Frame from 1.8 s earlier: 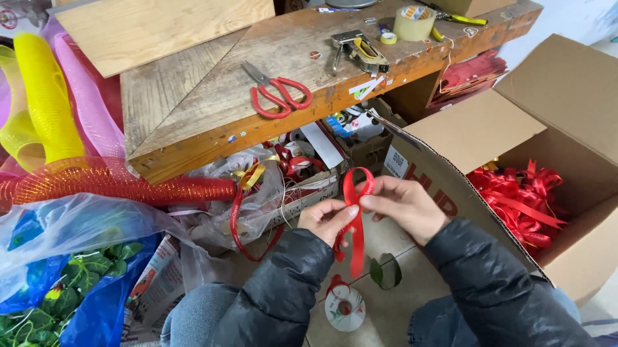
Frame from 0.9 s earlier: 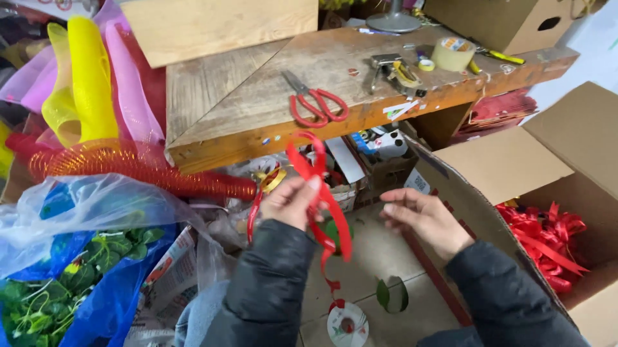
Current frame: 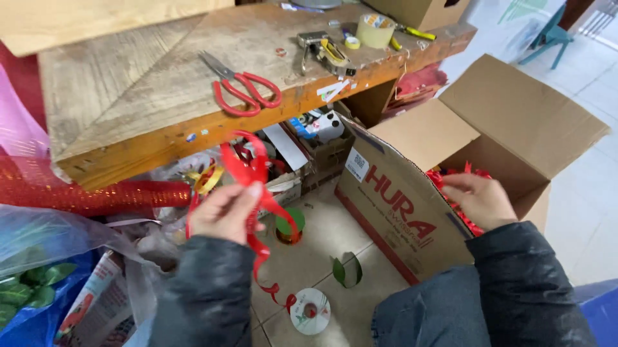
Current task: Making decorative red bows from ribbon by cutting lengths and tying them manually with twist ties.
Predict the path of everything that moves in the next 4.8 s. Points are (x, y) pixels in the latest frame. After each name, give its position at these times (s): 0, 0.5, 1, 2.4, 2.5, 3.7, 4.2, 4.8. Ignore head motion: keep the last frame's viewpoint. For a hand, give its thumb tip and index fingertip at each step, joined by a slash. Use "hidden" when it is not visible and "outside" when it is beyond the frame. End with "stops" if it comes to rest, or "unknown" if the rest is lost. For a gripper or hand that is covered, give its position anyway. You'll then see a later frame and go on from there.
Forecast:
red printed ribbon bow: (254, 186) (288, 192) (313, 197) (324, 210) (324, 209) (326, 207) (330, 208) (336, 211)
thin wire twist tie: hidden (466, 167) (331, 198) (327, 213) (326, 212) (335, 207) hidden hidden
left hand: (255, 189)/(251, 184) (291, 196)/(291, 195) (317, 202)/(307, 198) (319, 214)/(316, 207) (318, 213)/(315, 206) (324, 207)/(321, 202) (328, 211)/(324, 205) (335, 218)/(331, 210)
right hand: (443, 187)/(440, 181) (472, 167)/(469, 168) (342, 201)/(338, 194) (337, 216)/(330, 210) (336, 215)/(330, 207) (341, 209)/(336, 206) (337, 209)/(333, 206) (336, 209)/(328, 207)

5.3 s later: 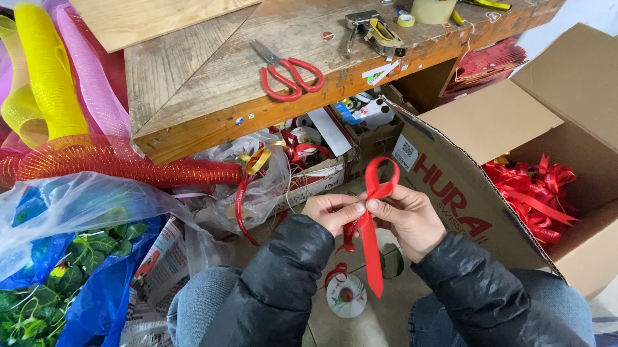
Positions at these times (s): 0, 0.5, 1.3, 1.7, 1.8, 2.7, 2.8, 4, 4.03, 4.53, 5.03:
red printed ribbon bow: (371, 200) (447, 174) (393, 203) (387, 206) (385, 208) (386, 202) (384, 204) (612, 61) (575, 78) (400, 218) (438, 168)
left hand: (368, 207)/(366, 201) (362, 216)/(365, 209) (366, 218)/(365, 195) (363, 221)/(367, 198) (362, 221)/(366, 197) (367, 215)/(368, 187) (368, 216)/(369, 189) (341, 182)/(349, 166) (336, 179)/(347, 164) (375, 207)/(392, 208) (345, 179)/(352, 183)
right hand: (361, 202)/(360, 195) (447, 163)/(442, 159) (390, 205)/(383, 198) (383, 206)/(380, 201) (380, 206)/(377, 201) (382, 198)/(380, 195) (378, 199)/(377, 196) (508, 133)/(494, 136) (488, 150)/(468, 151) (435, 231)/(432, 218) (432, 180)/(432, 179)

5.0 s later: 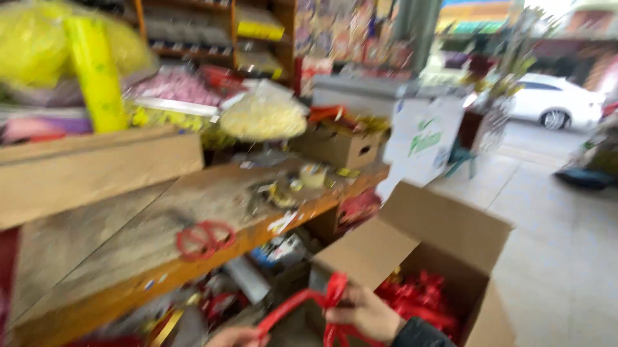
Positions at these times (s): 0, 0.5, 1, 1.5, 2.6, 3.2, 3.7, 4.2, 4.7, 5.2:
red printed ribbon bow: (334, 304) (309, 334) (305, 338) (305, 340) (380, 280) outside outside outside outside outside
left hand: (257, 334)/(265, 336) outside/(274, 334) outside/(280, 331) outside/(280, 332) unknown
right hand: (327, 317)/(327, 316) (306, 343)/(294, 343) (305, 343)/(296, 339) (303, 345)/(292, 342) (369, 286)/(361, 286) outside outside/(300, 346) outside stops

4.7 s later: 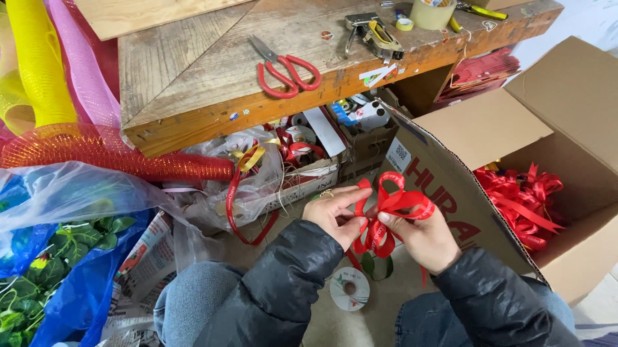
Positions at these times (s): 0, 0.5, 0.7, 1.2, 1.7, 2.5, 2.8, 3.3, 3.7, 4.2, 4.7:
red printed ribbon bow: (385, 212) (389, 208) (393, 207) (385, 209) (402, 214) (432, 238) (460, 204) (400, 198) (399, 199) (392, 198) (383, 199)
left hand: (358, 219)/(366, 191) (362, 217)/(366, 184) (364, 218)/(364, 182) (367, 223)/(373, 186) (363, 213)/(366, 184) (369, 243)/(369, 240) (328, 192)/(326, 186) (356, 208)/(360, 187) (367, 215)/(368, 181) (370, 215)/(371, 182) (358, 211)/(365, 183)
right hand: (376, 216)/(375, 212) (377, 213)/(376, 210) (380, 211)/(377, 206) (370, 210)/(371, 208) (380, 220)/(382, 219) (461, 231)/(447, 235) (484, 204)/(465, 210) (386, 203)/(388, 198) (378, 197)/(374, 192) (381, 201)/(375, 192) (367, 202)/(370, 198)

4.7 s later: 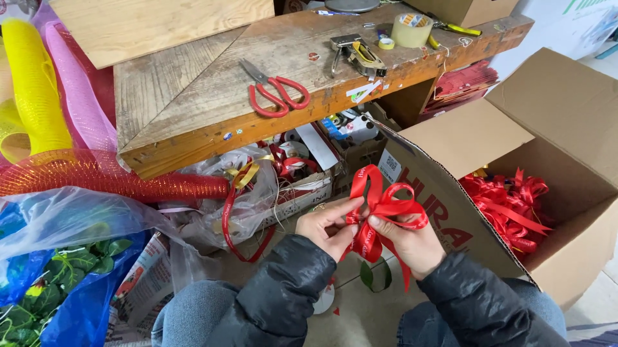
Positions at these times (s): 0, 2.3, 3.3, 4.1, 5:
red printed ribbon bow: (377, 212) (462, 188) (434, 200) (396, 218) (392, 221)
left hand: (353, 225)/(358, 198) (380, 249)/(381, 250) (374, 228)/(377, 261) (364, 233)/(363, 209) (361, 232)/(362, 207)
right hand: (361, 216)/(364, 212) (446, 193)/(441, 188) (424, 206)/(415, 204) (389, 229)/(386, 217) (379, 230)/(377, 224)

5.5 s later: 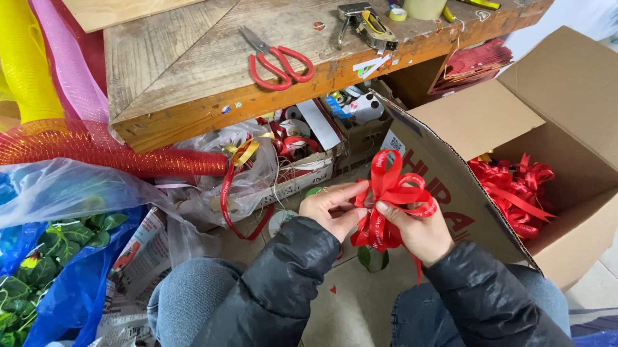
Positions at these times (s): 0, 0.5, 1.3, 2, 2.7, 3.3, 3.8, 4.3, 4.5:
red printed ribbon bow: (388, 200) (395, 197) (398, 200) (426, 216) (432, 190) (389, 195) (407, 193) (402, 195) (401, 196)
left hand: (362, 211)/(363, 183) (366, 209)/(363, 178) (363, 202)/(358, 177) (323, 196)/(324, 191) (328, 204)/(330, 162) (344, 213)/(352, 195) (361, 211)/(366, 191) (370, 214)/(369, 183) (373, 217)/(372, 185)
right hand: (370, 209)/(374, 203) (372, 203)/(377, 190) (383, 215)/(379, 208) (420, 233)/(420, 235) (418, 207)/(411, 190) (395, 202)/(384, 199) (402, 200)/(390, 200) (391, 201)/(383, 188) (389, 203)/(381, 184)

